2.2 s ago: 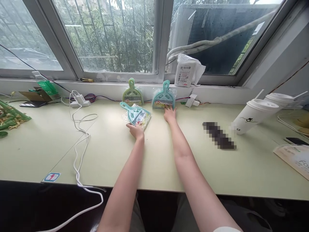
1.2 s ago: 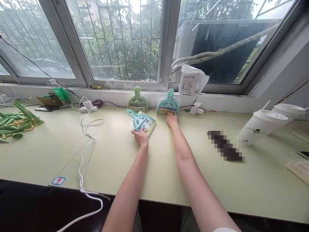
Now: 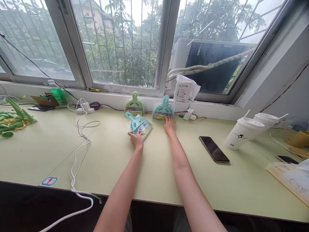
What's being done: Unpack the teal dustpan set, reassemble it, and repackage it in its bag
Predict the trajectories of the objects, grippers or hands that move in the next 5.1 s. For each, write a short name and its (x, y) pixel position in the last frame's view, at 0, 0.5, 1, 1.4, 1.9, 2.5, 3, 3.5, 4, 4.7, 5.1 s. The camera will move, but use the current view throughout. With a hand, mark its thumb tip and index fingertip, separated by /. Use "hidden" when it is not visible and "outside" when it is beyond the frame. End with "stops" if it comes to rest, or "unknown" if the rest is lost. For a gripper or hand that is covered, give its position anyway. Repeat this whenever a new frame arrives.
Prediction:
teal dustpan: (140, 126) (141, 126) (153, 125) (160, 128) (161, 125) (161, 134) (168, 132) (163, 132) (164, 133) (164, 135) (154, 138)
small teal brush: (139, 125) (140, 125) (152, 125) (159, 127) (161, 125) (161, 133) (168, 130) (162, 131) (169, 133) (180, 138) (179, 149)
clear plastic bag: (140, 126) (140, 127) (152, 129) (162, 132) (165, 130) (137, 121) (138, 132) (128, 133) stops
colorful paper label: (144, 130) (144, 131) (158, 142) (173, 150) (185, 153) (191, 161) (191, 154) (191, 154) (203, 153) (250, 192) (250, 192)
right hand: (165, 122)/(166, 115) (165, 120)/(164, 114) (154, 137)/(156, 140) (169, 132)/(169, 135) (170, 133)/(172, 131) (170, 136)/(173, 134) (175, 136)/(178, 134) (171, 135)/(173, 134) (194, 133)/(180, 134) (183, 128)/(176, 132) (181, 137)/(181, 139)

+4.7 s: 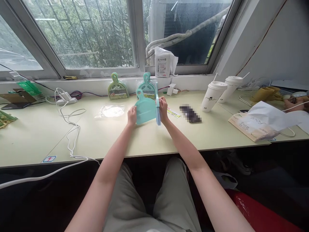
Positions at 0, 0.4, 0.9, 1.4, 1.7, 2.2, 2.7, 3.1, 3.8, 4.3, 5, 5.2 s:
teal dustpan: (145, 110) (138, 115) (138, 116) (156, 122) (156, 121) (157, 121) (151, 114) (143, 111) (134, 106) (142, 107) stops
small teal brush: (158, 108) (160, 120) (162, 121) (156, 121) (156, 120) (156, 120) (151, 113) (143, 110) (134, 106) (141, 106) stops
colorful paper label: (174, 114) (174, 114) (174, 114) (174, 114) (174, 114) (174, 114) (174, 114) (172, 114) (153, 113) (140, 111) stops
left hand: (136, 107)/(139, 109) (127, 114)/(128, 115) (126, 113)/(127, 114) (146, 117)/(145, 121) (141, 119)/(147, 114) (141, 118)/(145, 120) (147, 108)/(150, 109) (140, 109)/(140, 111) (131, 110)/(131, 108) (142, 108)/(140, 107) (143, 114)/(140, 108) (143, 114)/(140, 108)
right hand: (158, 99)/(154, 104) (161, 109)/(162, 111) (158, 116)/(162, 114) (152, 116)/(153, 116) (151, 117)/(152, 116) (150, 119)/(151, 118) (150, 106)/(151, 106) (162, 111)/(163, 108) (156, 114)/(155, 113) (146, 108)/(145, 104) (147, 109)/(151, 102) (150, 107)/(153, 105)

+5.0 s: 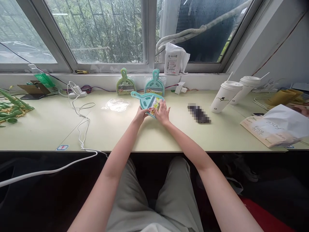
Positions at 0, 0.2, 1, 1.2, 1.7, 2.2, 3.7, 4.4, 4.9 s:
teal dustpan: (150, 103) (151, 103) (159, 102) (162, 102) (159, 106) (156, 109) (159, 96) stops
small teal brush: (149, 102) (149, 102) (158, 101) (161, 101) (157, 106) (154, 109) (158, 95) stops
clear plastic bag: (116, 105) (116, 105) (141, 110) (141, 111) (131, 107) (131, 107) (154, 94) stops
colorful paper label: (154, 106) (155, 106) (164, 104) (166, 104) (163, 106) (160, 109) (163, 101) stops
left hand: (151, 111)/(148, 104) (151, 111)/(148, 104) (139, 111)/(138, 110) (145, 113)/(146, 111) (142, 114)/(143, 114) (137, 114)/(140, 108) (155, 103)/(154, 99) (152, 107)/(153, 107) (155, 109)/(157, 110)
right hand: (155, 106)/(160, 99) (158, 104)/(161, 102) (164, 105)/(164, 103) (166, 104)/(166, 102) (164, 107)/(164, 105) (159, 109)/(160, 107) (163, 101)/(165, 100) (159, 103)/(162, 102) (160, 103)/(163, 102)

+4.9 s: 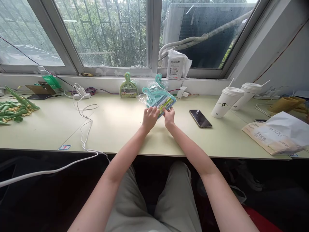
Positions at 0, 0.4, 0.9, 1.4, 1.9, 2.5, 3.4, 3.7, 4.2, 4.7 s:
teal dustpan: (160, 100) (161, 100) (161, 100) (163, 101) (160, 104) (150, 105) (155, 109) (159, 112) (153, 109) (154, 110)
small teal brush: (159, 99) (160, 99) (160, 99) (162, 99) (160, 102) (149, 104) (154, 108) (158, 110) (152, 108) (153, 109)
clear plastic bag: (156, 97) (157, 98) (157, 97) (161, 100) (159, 103) (150, 105) (155, 109) (159, 112) (152, 109) (154, 110)
colorful paper label: (165, 104) (165, 105) (166, 104) (166, 105) (164, 108) (153, 109) (157, 113) (159, 118) (154, 113) (155, 115)
left hand: (157, 112)/(159, 113) (157, 113)/(160, 114) (156, 113)/(158, 107) (161, 110)/(160, 106) (157, 112)/(154, 108) (146, 111)/(145, 107) (149, 114)/(150, 112) (153, 117)/(153, 113) (148, 114)/(148, 112) (151, 115)/(150, 110)
right hand: (163, 107)/(165, 105) (163, 107)/(166, 105) (164, 106)/(166, 104) (165, 106)/(167, 104) (163, 110)/(165, 107) (165, 110)/(162, 104) (165, 109)/(168, 110) (165, 110)/(169, 109) (164, 112)/(164, 108) (164, 113)/(167, 111)

